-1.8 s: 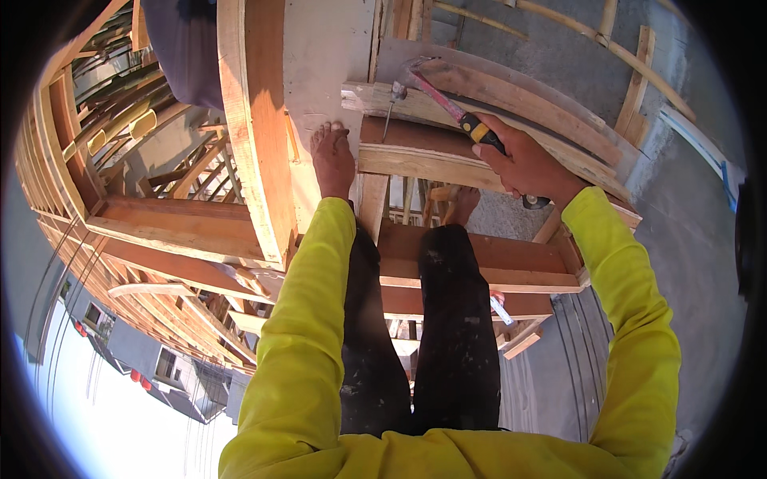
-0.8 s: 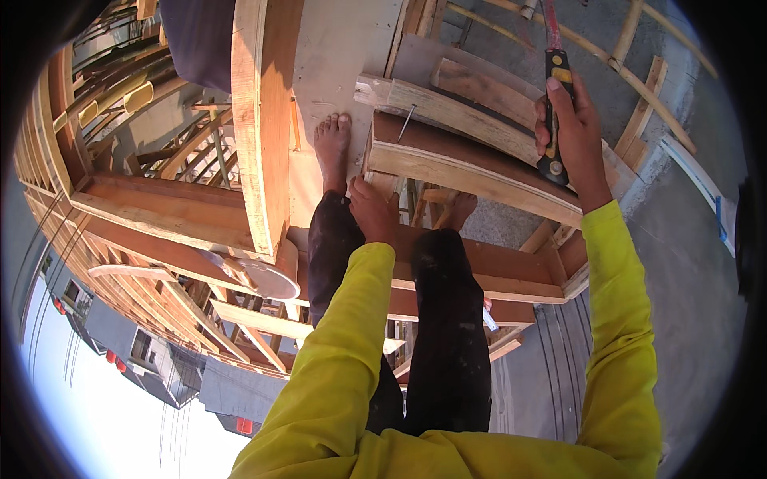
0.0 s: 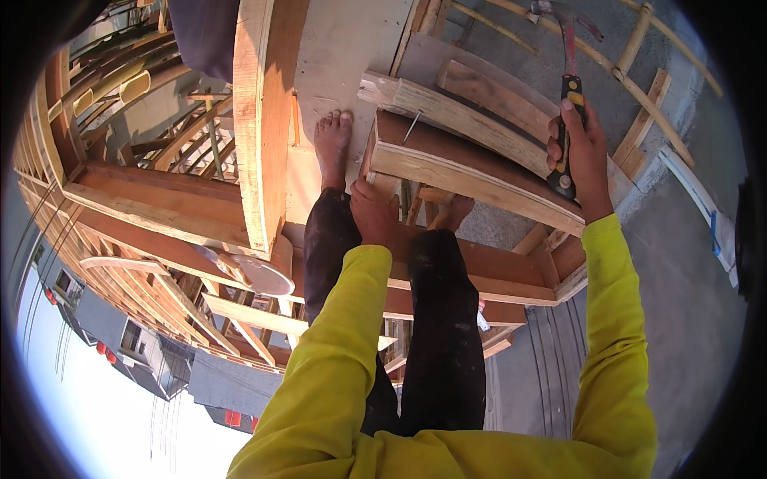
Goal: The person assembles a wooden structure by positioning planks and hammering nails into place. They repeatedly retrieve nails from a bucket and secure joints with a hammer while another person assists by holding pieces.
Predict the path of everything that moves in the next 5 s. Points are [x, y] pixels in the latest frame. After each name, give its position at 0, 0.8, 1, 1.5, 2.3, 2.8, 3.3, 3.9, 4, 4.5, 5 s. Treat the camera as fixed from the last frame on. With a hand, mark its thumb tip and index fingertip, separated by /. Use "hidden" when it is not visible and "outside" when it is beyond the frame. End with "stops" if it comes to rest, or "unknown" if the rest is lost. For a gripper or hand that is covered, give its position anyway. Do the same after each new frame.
claw hammer with red shaft and black-yellow grip: [570, 86] [508, 160] [526, 142] [609, 108] [616, 86] [555, 112] [487, 166] [589, 82] [611, 101] [481, 167] [476, 160]
right hand: [558, 108]/[555, 113] [510, 188]/[510, 168] [521, 172]/[519, 157] [574, 120]/[565, 112] [571, 106]/[560, 114] [531, 132]/[524, 132] [503, 171]/[503, 161] [561, 112]/[550, 110] [555, 98]/[540, 94] [532, 161]/[529, 152] [494, 167]/[497, 162]

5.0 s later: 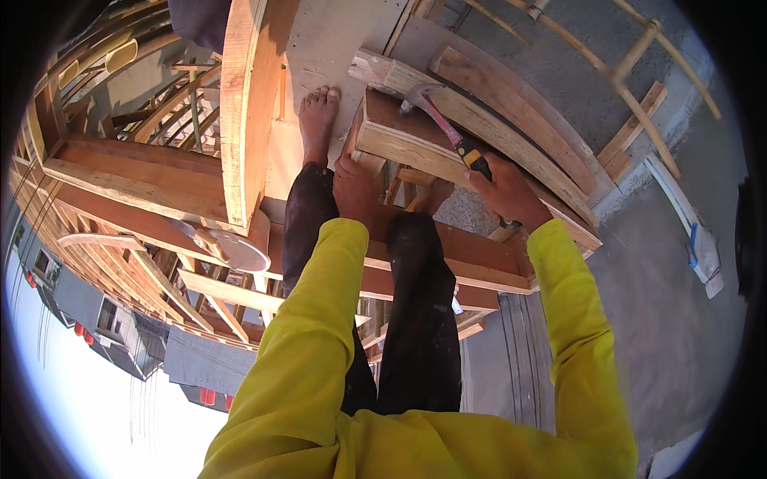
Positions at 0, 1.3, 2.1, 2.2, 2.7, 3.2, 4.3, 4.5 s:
claw hammer with red shaft and black-yellow grip: [463, 146] [450, 167] [549, 129] [554, 128] [493, 150] [491, 141] [511, 137] [513, 138]
left hand: [378, 173]/[350, 156] [376, 169]/[349, 155] [374, 169]/[352, 152] [374, 170]/[349, 152] [371, 162]/[341, 140] [374, 167]/[339, 141] [361, 215]/[323, 204] [360, 219]/[330, 209]
right hand: [481, 155]/[483, 150] [529, 105]/[537, 90] [518, 160]/[526, 150] [520, 158]/[528, 151] [480, 169]/[488, 159] [476, 165]/[488, 149] [498, 158]/[508, 146] [502, 158]/[510, 147]

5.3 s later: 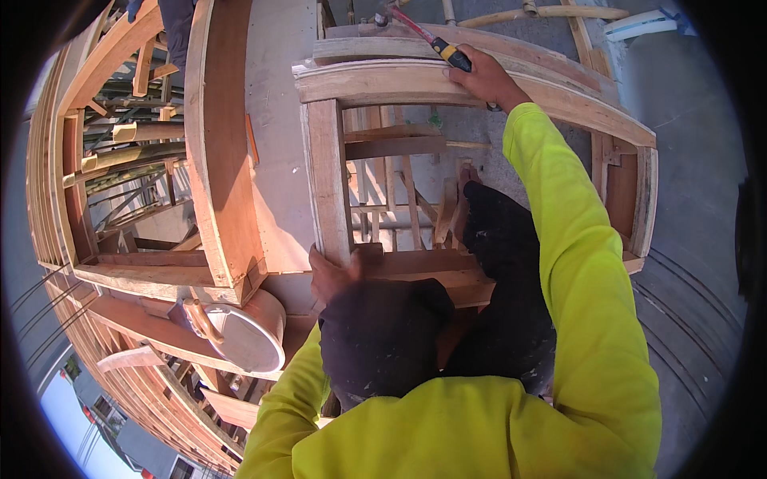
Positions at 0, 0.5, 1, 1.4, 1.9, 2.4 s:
claw hammer with red shaft and black-yellow grip: [437, 44] [426, 43] hidden hidden hidden [476, 98]
left hand: [357, 254]/[313, 246] [322, 262]/[284, 241] [257, 219]/[263, 211] [259, 83]/[280, 93] [276, 94]/[284, 102] [273, 246]/[274, 233]
right hand: [447, 73]/[453, 61] [437, 67]/[436, 56] [460, 138]/[460, 125] [445, 183]/[447, 171] [494, 109]/[501, 91] [485, 127]/[482, 98]

